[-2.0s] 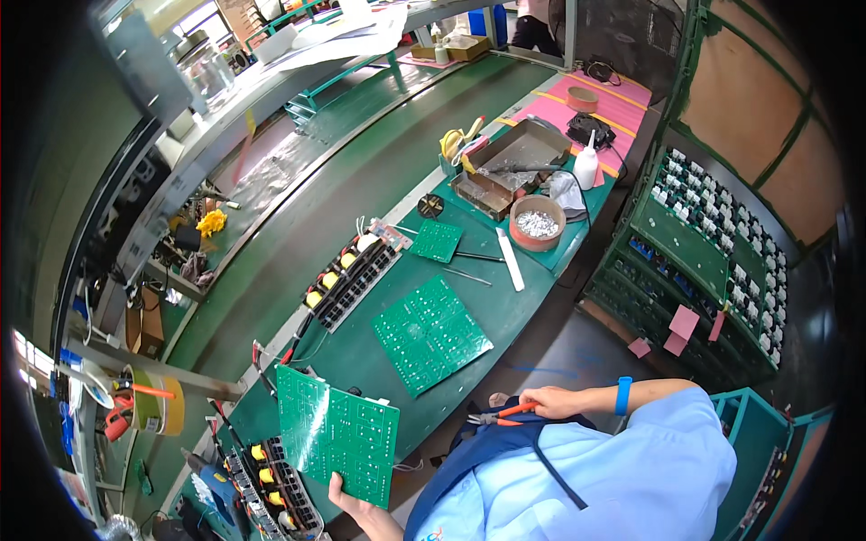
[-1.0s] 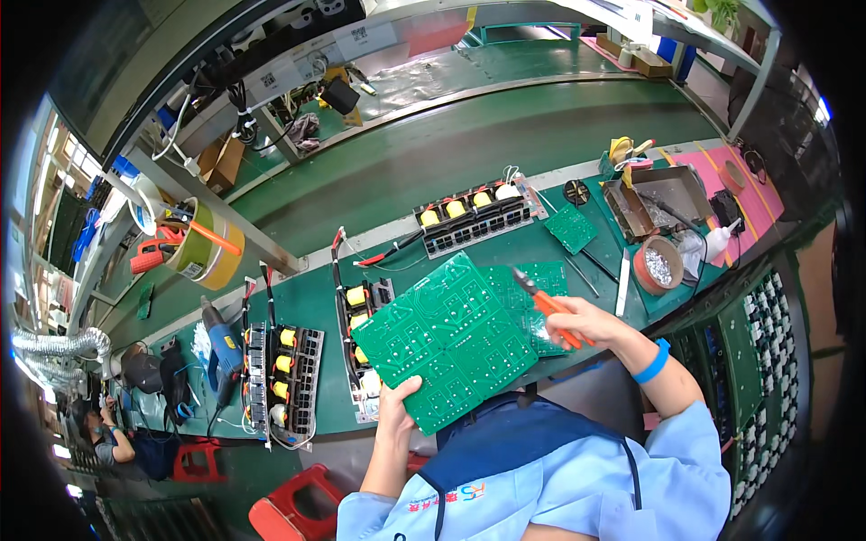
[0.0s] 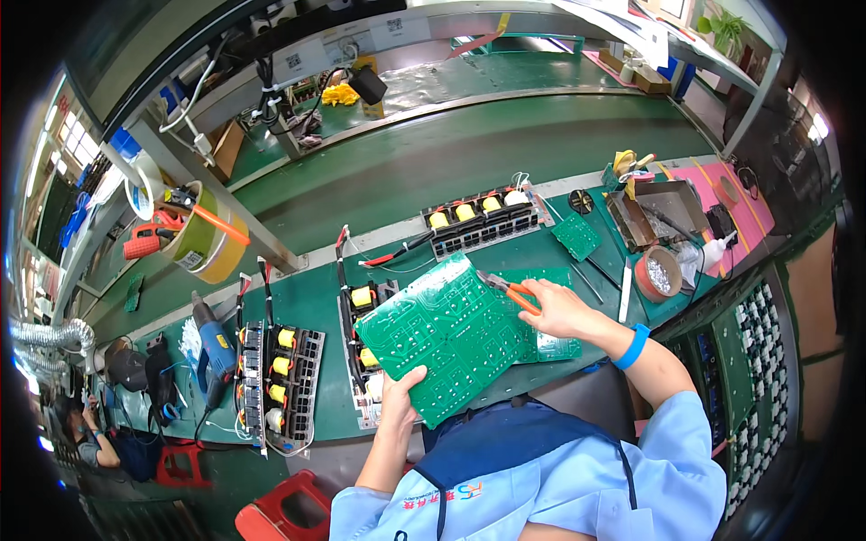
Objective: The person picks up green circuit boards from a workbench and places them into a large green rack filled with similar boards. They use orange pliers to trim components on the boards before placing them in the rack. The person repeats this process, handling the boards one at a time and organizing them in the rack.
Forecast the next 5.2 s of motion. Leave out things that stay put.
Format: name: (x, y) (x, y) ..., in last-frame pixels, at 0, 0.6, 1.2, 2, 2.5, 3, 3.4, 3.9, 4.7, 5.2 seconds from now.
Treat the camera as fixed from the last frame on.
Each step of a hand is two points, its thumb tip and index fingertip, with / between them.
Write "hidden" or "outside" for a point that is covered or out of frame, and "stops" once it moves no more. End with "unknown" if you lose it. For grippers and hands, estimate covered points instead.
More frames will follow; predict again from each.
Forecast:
large green circuit board: (441, 337) (409, 330) (385, 324) (393, 317) (333, 295) (329, 293) (333, 290) (334, 291) (342, 289) (351, 300)
orange-handled pliers: (513, 289) (451, 259) (450, 235) (440, 248) (459, 302) (439, 323) (441, 315) (444, 312) (472, 182) (456, 317)
left hand: (425, 370)/(418, 347) (408, 358)/(394, 341) (378, 361)/(366, 343) (385, 347)/(373, 331) (340, 320)/(337, 305) (341, 308)/(333, 296) (345, 302)/(337, 290) (347, 303)/(336, 291) (353, 315)/(341, 299) (345, 340)/(341, 320)
right hand: (525, 316)/(524, 287) (476, 264)/(463, 243) (455, 258)/(447, 231) (460, 262)/(451, 235) (473, 337)/(454, 299) (470, 333)/(442, 300) (470, 321)/(445, 293) (477, 316)/(451, 292) (486, 214)/(485, 176) (454, 338)/(465, 322)

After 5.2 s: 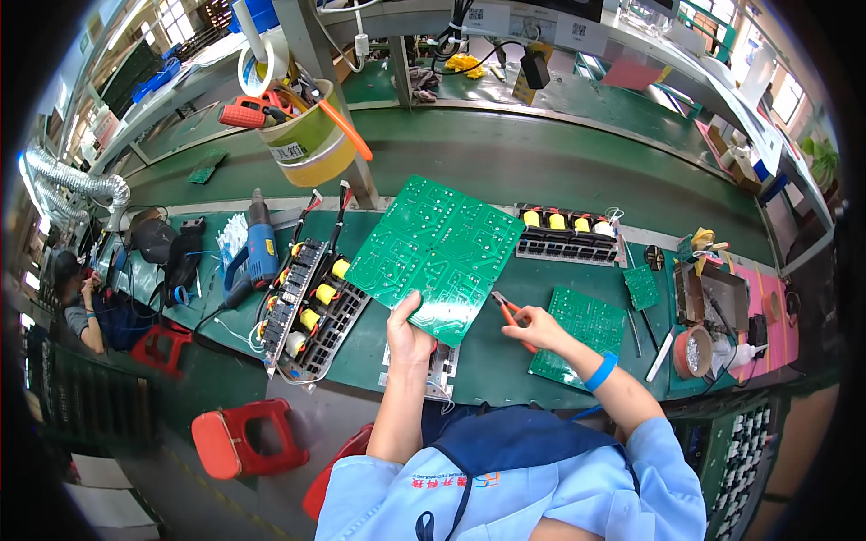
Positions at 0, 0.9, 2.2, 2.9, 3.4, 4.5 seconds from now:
large green circuit board: (436, 257) (516, 288) (727, 384) (723, 408) (728, 436) (722, 469)
left hand: (415, 293)/(416, 273) (433, 290)/(474, 278) (703, 346)/(705, 355) (715, 386)/(711, 390) (716, 416)/(712, 417) (716, 441)/(709, 444)
right hand: (505, 332)/(518, 321) (587, 300)/(575, 295) (741, 393)/(736, 382) (738, 422)/(730, 409) (740, 459)/(735, 437) (733, 490)/(726, 467)

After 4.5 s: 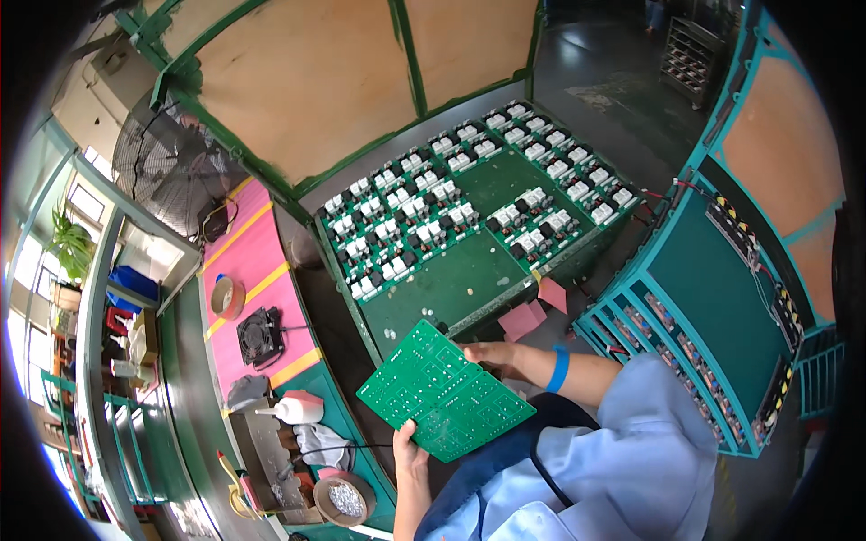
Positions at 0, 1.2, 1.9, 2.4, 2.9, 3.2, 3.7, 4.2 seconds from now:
large green circuit board: (441, 392) (496, 181) (505, 179) stops
large green circuit board: (533, 227) (533, 227) (532, 230) (533, 236) (531, 237) (537, 235) (545, 231) (557, 224)
left hand: (411, 423)/(417, 399) (441, 355)/(444, 351) (481, 279)/(484, 285) (506, 224)/(497, 195) (500, 221)/(489, 197) (498, 220)/(488, 196) (501, 223)/(494, 203) (512, 247)/(505, 227)
right hand: (463, 355)/(432, 352) (474, 202)/(484, 181) (552, 252)/(546, 230) (551, 269)/(532, 241) (538, 247)/(537, 244) (551, 245)/(547, 242) (560, 245)/(557, 241) (573, 234)/(560, 224)

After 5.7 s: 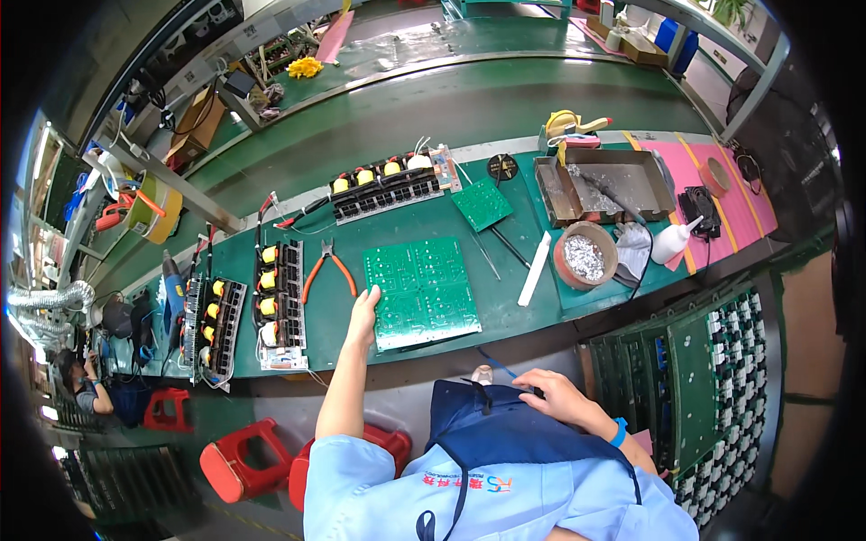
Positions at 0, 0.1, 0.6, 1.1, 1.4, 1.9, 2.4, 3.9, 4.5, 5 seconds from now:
large green circuit board: (421, 291) (421, 292) (473, 274) (575, 287) (590, 294) (586, 300) (575, 300) (628, 323) (657, 319) (651, 314)
left hand: (377, 285)/(386, 285) (375, 288)/(386, 288) (408, 268)/(428, 268) (489, 260)/(508, 265) (506, 264)/(523, 271) (497, 265)/(516, 273) (486, 267)/(508, 275) (536, 288)/(557, 299) (545, 346)/(546, 352) (533, 346)/(536, 348)
right hand: (523, 399)/(518, 383) (520, 394)/(515, 378) (563, 288)/(545, 282) (625, 270)/(590, 262) (632, 279)/(604, 271) (627, 281)/(598, 274) (624, 288)/(592, 284) (671, 324)/(648, 303) (686, 339)/(665, 319) (681, 333)/(654, 308)

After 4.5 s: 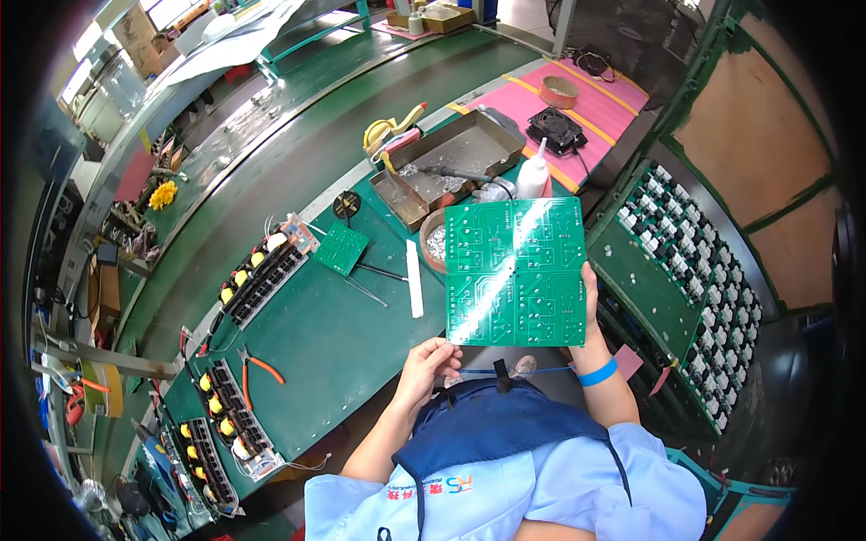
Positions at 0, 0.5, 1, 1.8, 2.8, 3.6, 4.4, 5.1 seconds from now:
orange-handled pliers: (252, 365) (252, 365) (252, 365) (252, 365) (252, 365) (245, 369) (408, 384) (439, 331)
large green circuit board: (516, 272) (505, 274) (500, 275) (491, 279) (394, 368) (306, 482) (309, 416) (335, 358)
left hand: (449, 345)/(454, 350) (439, 350)/(444, 350) (434, 351)/(438, 351) (434, 356)/(433, 363) (350, 358)/(364, 338) (295, 529)/(294, 510) (283, 458)/(286, 437) (286, 391)/(300, 371)
right hand: (583, 260)/(550, 255) (573, 259)/(534, 252) (565, 255)/(530, 251) (557, 251)/(521, 251) (406, 321)/(393, 348) (273, 374)/(263, 356) (439, 369)/(428, 364) (474, 359)/(448, 313)

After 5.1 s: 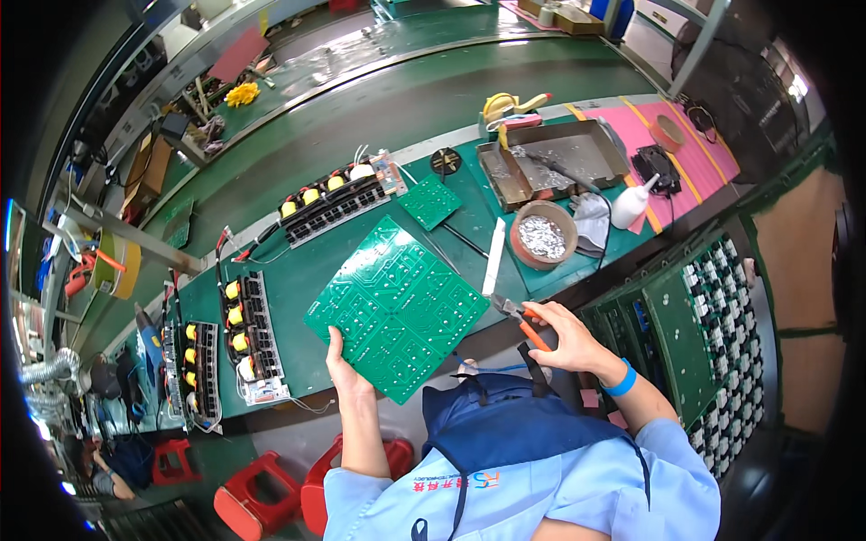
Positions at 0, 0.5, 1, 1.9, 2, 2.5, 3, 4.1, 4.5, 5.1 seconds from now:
orange-handled pliers: (524, 319) (534, 332) (521, 339) (522, 336) (520, 341) (522, 339) (518, 321) (481, 277) (463, 258) (432, 251)
large green circuit board: (395, 308) (394, 318) (392, 318) (389, 320) (389, 321) (390, 318) (387, 320) (418, 339) (404, 351) (397, 348)
right hand: (536, 356)/(528, 304) (542, 368)/(529, 322) (536, 369)/(523, 323) (536, 368)/(527, 321) (536, 373)/(523, 327) (537, 374)/(522, 328) (524, 351)/(526, 307) (493, 312)/(494, 265) (473, 293)/(475, 248) (422, 269)/(413, 274)

